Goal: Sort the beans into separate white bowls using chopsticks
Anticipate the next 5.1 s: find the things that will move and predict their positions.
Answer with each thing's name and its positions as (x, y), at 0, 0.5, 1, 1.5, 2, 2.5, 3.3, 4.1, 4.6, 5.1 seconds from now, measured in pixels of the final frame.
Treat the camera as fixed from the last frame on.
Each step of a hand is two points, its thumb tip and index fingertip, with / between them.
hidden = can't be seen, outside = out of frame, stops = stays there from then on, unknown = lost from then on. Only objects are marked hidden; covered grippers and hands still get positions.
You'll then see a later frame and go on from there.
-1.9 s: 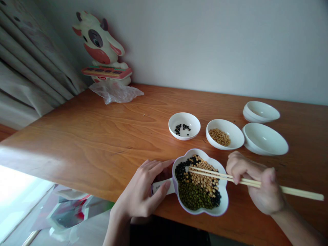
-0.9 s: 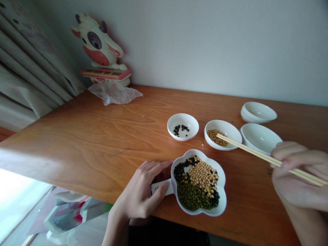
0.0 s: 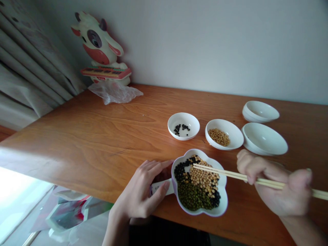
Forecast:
pair of wooden chopsticks: (259, 181) (253, 181) (252, 182) (247, 184) (250, 184) (282, 153) (246, 183) (241, 181) (260, 174) (275, 156)
right hand: outside/(254, 188) (289, 173)/(244, 186) (289, 175)/(244, 187) (282, 179)/(239, 189) (282, 179)/(240, 191) outside/(273, 170) (282, 177)/(239, 187) (265, 172)/(233, 186) (325, 172)/(258, 179) outside/(286, 167)

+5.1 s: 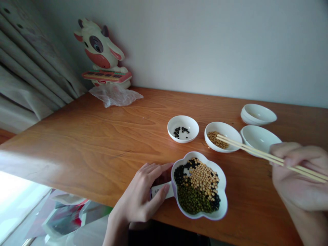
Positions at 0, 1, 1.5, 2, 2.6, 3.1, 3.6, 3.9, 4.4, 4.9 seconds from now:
pair of wooden chopsticks: (273, 159) (251, 182) (257, 178) (263, 174) (245, 185) (248, 184) (256, 160) (260, 147) (265, 162) (248, 177)
right hand: outside/(284, 169) (281, 171)/(243, 187) unknown

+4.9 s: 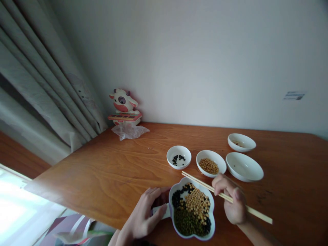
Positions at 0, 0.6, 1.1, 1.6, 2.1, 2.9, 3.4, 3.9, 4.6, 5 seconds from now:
pair of wooden chopsticks: (224, 196) (222, 198) (223, 202) (225, 187) (233, 197) (222, 202) (221, 203) (224, 202) (223, 200) (227, 200)
left hand: (167, 207)/(171, 190) (169, 206)/(173, 191) (173, 196)/(169, 205) (175, 194)/(167, 209) (173, 200)/(169, 216) (172, 200)/(171, 218) (172, 200)/(171, 217) (173, 201)/(169, 219) stops
right hand: (238, 190)/(218, 200) (233, 191)/(216, 201) (232, 198)/(215, 205) (237, 178)/(220, 191) (249, 183)/(232, 203) (233, 187)/(223, 212) (234, 186)/(222, 212) (235, 184)/(224, 211) (236, 184)/(221, 208) (244, 183)/(227, 207)

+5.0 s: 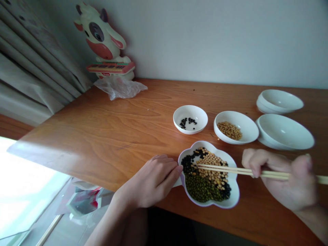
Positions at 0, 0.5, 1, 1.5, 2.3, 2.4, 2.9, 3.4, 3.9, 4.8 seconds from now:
pair of wooden chopsticks: (266, 174) (262, 178) (260, 178) (267, 178) (269, 173) (266, 171) (269, 170) (265, 172) (280, 167) (265, 173)
right hand: (323, 157)/(260, 180) (308, 168)/(252, 184) (302, 165)/(251, 182) (309, 162)/(254, 182) (306, 156)/(253, 176) (305, 155)/(254, 176) (315, 153)/(257, 174) (303, 155)/(253, 177) outside/(269, 172) (292, 157)/(251, 177)

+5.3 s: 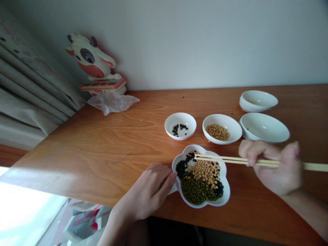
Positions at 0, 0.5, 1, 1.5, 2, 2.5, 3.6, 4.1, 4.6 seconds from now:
pair of wooden chopsticks: (259, 163) (276, 134) (247, 169) (247, 170) (245, 173) (250, 171) (250, 173) (249, 172) (244, 173)
right hand: (305, 141)/(254, 167) outside/(288, 137) (274, 148)/(241, 174) (272, 152)/(239, 175) (268, 157)/(237, 178) (278, 152)/(241, 176) (285, 163)/(244, 179) (284, 159)/(241, 177) (271, 159)/(237, 178)

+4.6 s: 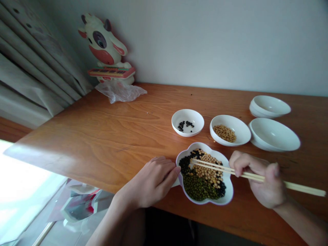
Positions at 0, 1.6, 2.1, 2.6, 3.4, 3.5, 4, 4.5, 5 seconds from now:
pair of wooden chopsticks: (251, 176) (277, 161) (283, 159) (259, 173) (256, 175) (254, 174) (251, 174) (274, 166) (269, 167)
right hand: (285, 165)/(242, 180) outside/(279, 169) outside/(280, 164) (295, 163)/(247, 177) (289, 161)/(245, 178) (289, 161)/(245, 180) (277, 162)/(240, 179) outside/(269, 172) outside/(263, 171)

